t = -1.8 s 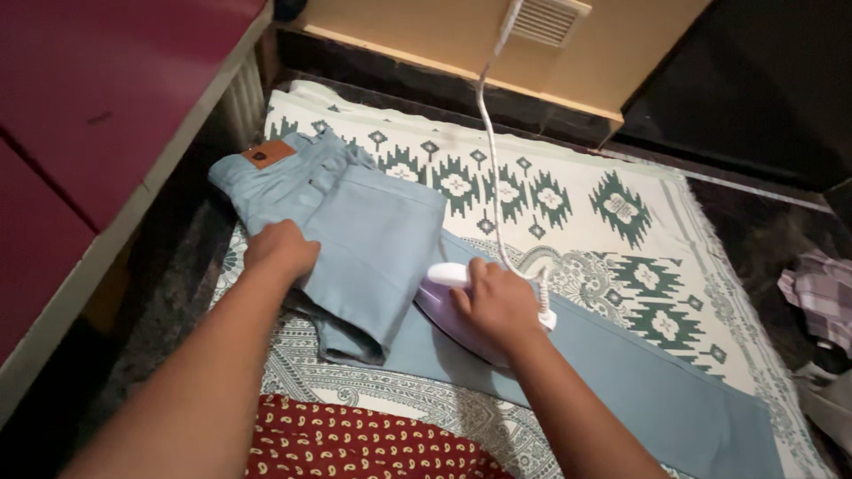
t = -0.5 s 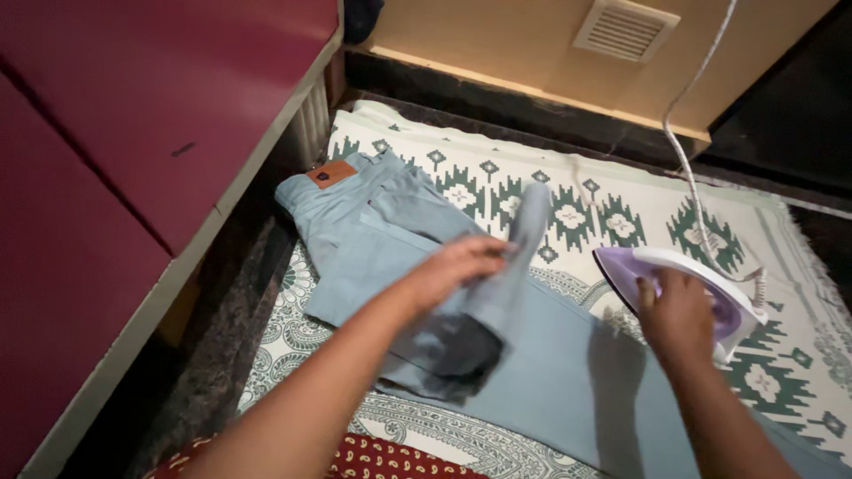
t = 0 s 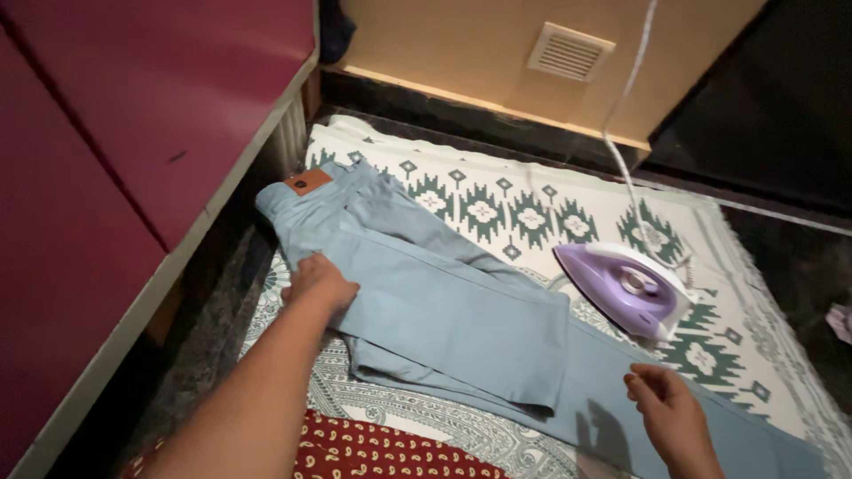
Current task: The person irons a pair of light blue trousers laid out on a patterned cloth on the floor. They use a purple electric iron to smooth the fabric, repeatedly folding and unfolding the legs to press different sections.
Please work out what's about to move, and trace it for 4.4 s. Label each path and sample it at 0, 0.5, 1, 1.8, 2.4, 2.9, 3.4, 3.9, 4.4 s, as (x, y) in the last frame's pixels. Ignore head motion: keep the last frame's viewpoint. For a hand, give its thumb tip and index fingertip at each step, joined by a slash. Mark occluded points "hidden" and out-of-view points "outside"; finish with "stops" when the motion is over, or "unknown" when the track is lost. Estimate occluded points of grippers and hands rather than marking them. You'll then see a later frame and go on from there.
light blue trousers: (473, 333) (497, 339) (504, 345) (492, 340) (498, 346) (487, 350) (493, 343) (512, 351) (510, 333)
left hand: (358, 287)/(317, 260) (419, 259)/(400, 238) (667, 458)/(661, 386) (423, 386)/(445, 345) (365, 358)/(393, 315) (341, 297)/(308, 272) (320, 289)/(315, 291) (332, 258)/(283, 257) (346, 203)/(321, 186)
right hand: (632, 377)/(635, 370) (633, 408)/(622, 404) (685, 427)/(678, 413) outside outside unknown

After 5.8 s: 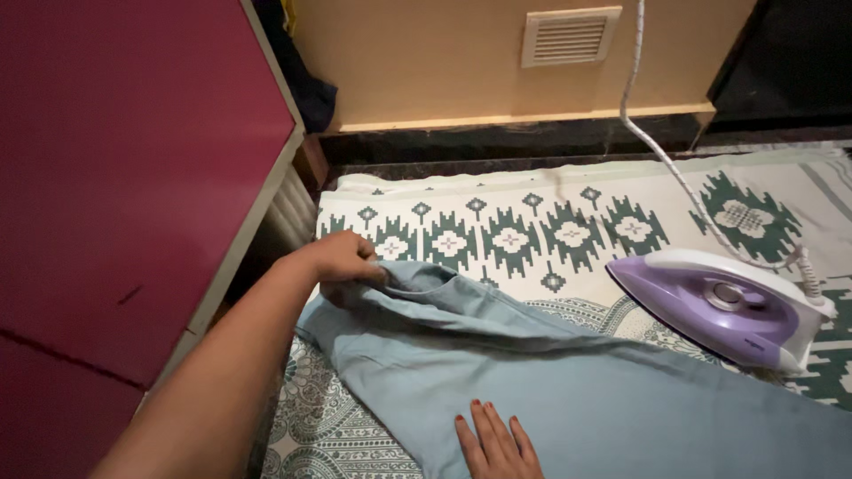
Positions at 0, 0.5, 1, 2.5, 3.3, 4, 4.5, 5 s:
light blue trousers: (586, 412) (583, 417) (586, 415) (579, 399) (577, 398) (556, 393) (543, 391) (525, 370)
left hand: (376, 271)/(368, 267) (383, 340)/(323, 302) (380, 349)/(331, 328) (410, 263)/(393, 244) (295, 326)/(305, 324) (359, 322)/(337, 311) (335, 319)/(334, 313) (313, 311)/(321, 311)
right hand: (476, 441)/(464, 416) outside/(464, 412) (449, 477)/(463, 407) (479, 434)/(472, 413) (451, 473)/(470, 410) (374, 412)/(354, 374) (354, 401)/(325, 381) (401, 271)/(395, 260)

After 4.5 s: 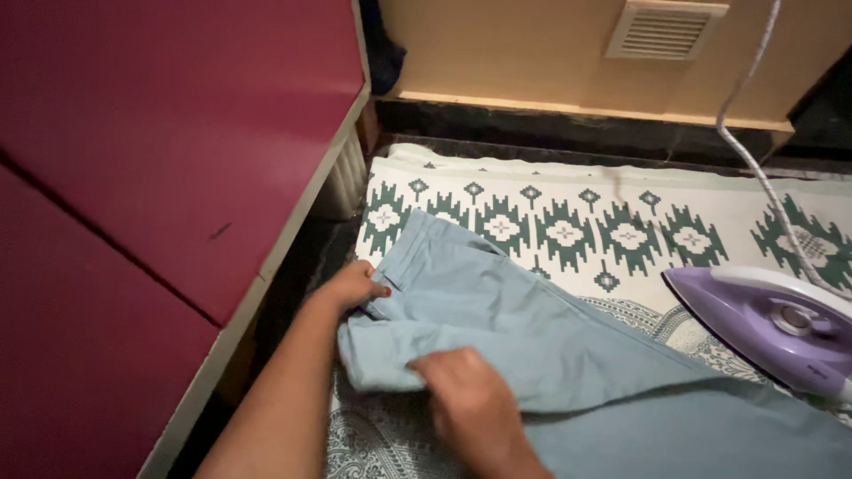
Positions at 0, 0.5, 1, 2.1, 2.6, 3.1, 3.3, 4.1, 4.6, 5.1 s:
light blue trousers: (619, 406) (607, 381) (612, 399) (634, 414) (614, 404) (623, 402) (611, 405) (616, 382) (597, 368) (617, 365)
purple and white electric iron: (779, 327) (779, 327) (779, 327) (779, 327) (779, 322) (805, 335) (685, 367) (502, 353) (512, 369) (475, 343)
left hand: (384, 294)/(383, 289) (372, 284)/(377, 285) (357, 257)/(350, 264) (410, 266)/(402, 249) (400, 260)/(374, 247) (370, 256)/(357, 264) (372, 275)/(341, 282) (382, 277)/(354, 286) (376, 291)/(375, 298) (381, 284)/(382, 285)
right hand: (438, 388)/(414, 364) (491, 259)/(485, 247) outside/(484, 420) outside/(483, 429) (774, 309)/(808, 292) (779, 343)/(811, 329) (701, 371)/(729, 354) (463, 330)/(500, 321) (474, 359)/(504, 331) (427, 324)/(471, 311)

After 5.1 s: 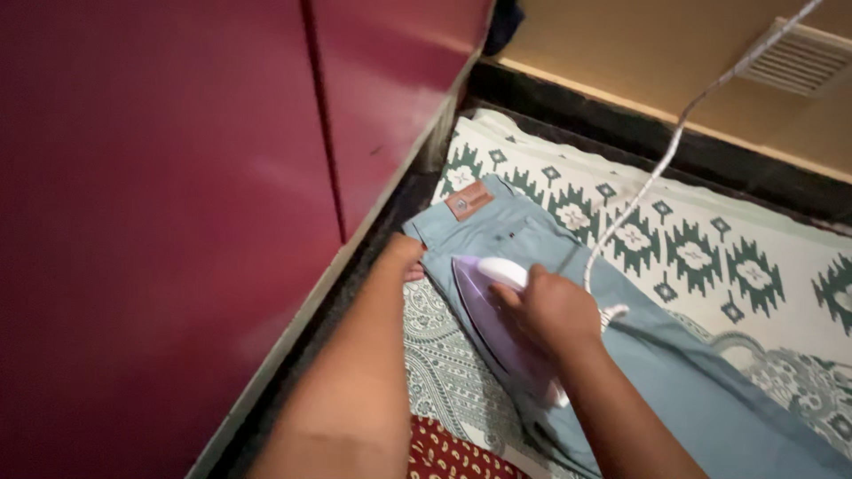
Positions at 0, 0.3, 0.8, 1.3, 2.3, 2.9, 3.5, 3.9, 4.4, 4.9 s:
light blue trousers: (639, 379) (645, 389) (637, 396) (620, 382) (640, 389) (644, 387) (629, 387) stops
purple and white electric iron: (513, 323) (538, 375) (554, 413) (510, 320) (574, 361) (596, 363) (602, 354) (561, 306) (624, 373) (580, 302)
left hand: (427, 246)/(427, 248) (425, 242)/(424, 245) (436, 254)/(423, 254) (424, 256)/(417, 260) (432, 248)/(418, 249) (440, 249)/(398, 234) (432, 228)/(410, 224) (447, 234)/(412, 230) (460, 265)/(402, 217) (466, 277)/(408, 213)
right hand: (494, 288)/(535, 289) (519, 347)/(559, 342) (536, 371)/(580, 375) (490, 282)/(529, 284) (557, 334)/(595, 334) (578, 333)/(615, 331) (584, 315)/(626, 317) (546, 273)/(585, 278) (606, 335)/(651, 344) (566, 266)/(607, 282)

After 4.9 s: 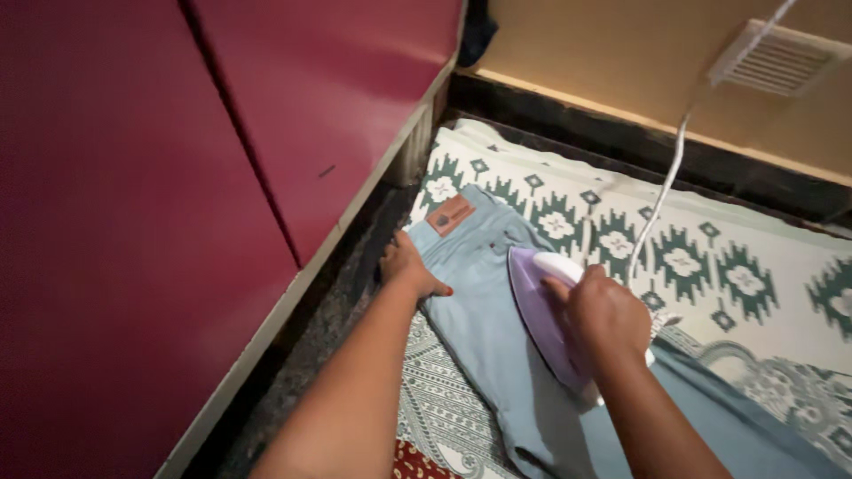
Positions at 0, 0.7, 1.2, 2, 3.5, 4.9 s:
purple and white electric iron: (562, 319) (595, 370) (584, 349) (561, 282) (628, 344) (688, 424)
left hand: (451, 292)/(392, 229) (485, 227)/(474, 205) (512, 257)/(516, 222) (487, 272)/(482, 240) (512, 407)/(475, 301) (512, 419)/(480, 304)
right hand: (548, 281)/(591, 296) (581, 340)/(626, 351) (573, 316)/(614, 330) (553, 246)/(582, 254) (620, 296)/(653, 312) (680, 369)/(726, 390)

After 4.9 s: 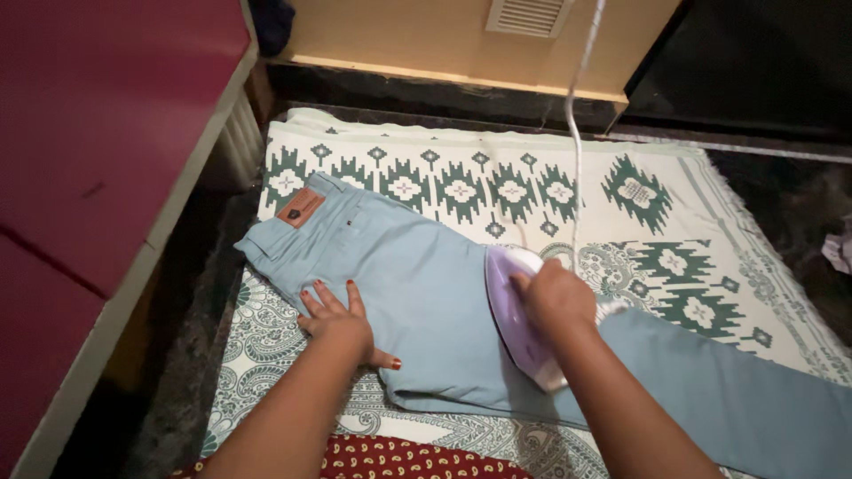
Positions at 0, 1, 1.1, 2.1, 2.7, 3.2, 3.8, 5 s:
purple and white electric iron: (530, 315) (555, 298) (564, 309) (608, 304) (678, 392) (595, 349) (581, 345) (500, 350)
left hand: (398, 369)/(345, 280) (394, 372)/(346, 278) (395, 371)/(345, 279) (396, 366)/(347, 279) (343, 276)/(263, 274) (303, 263)/(295, 267) (296, 267)/(294, 264) (297, 250)/(242, 264)
right hand: (513, 275)/(549, 280) (542, 259)/(579, 266) (549, 269)/(586, 277) (588, 267)/(630, 275) (667, 371)/(701, 360) (584, 329)/(618, 315) (568, 333)/(601, 320) (471, 338)/(507, 320)

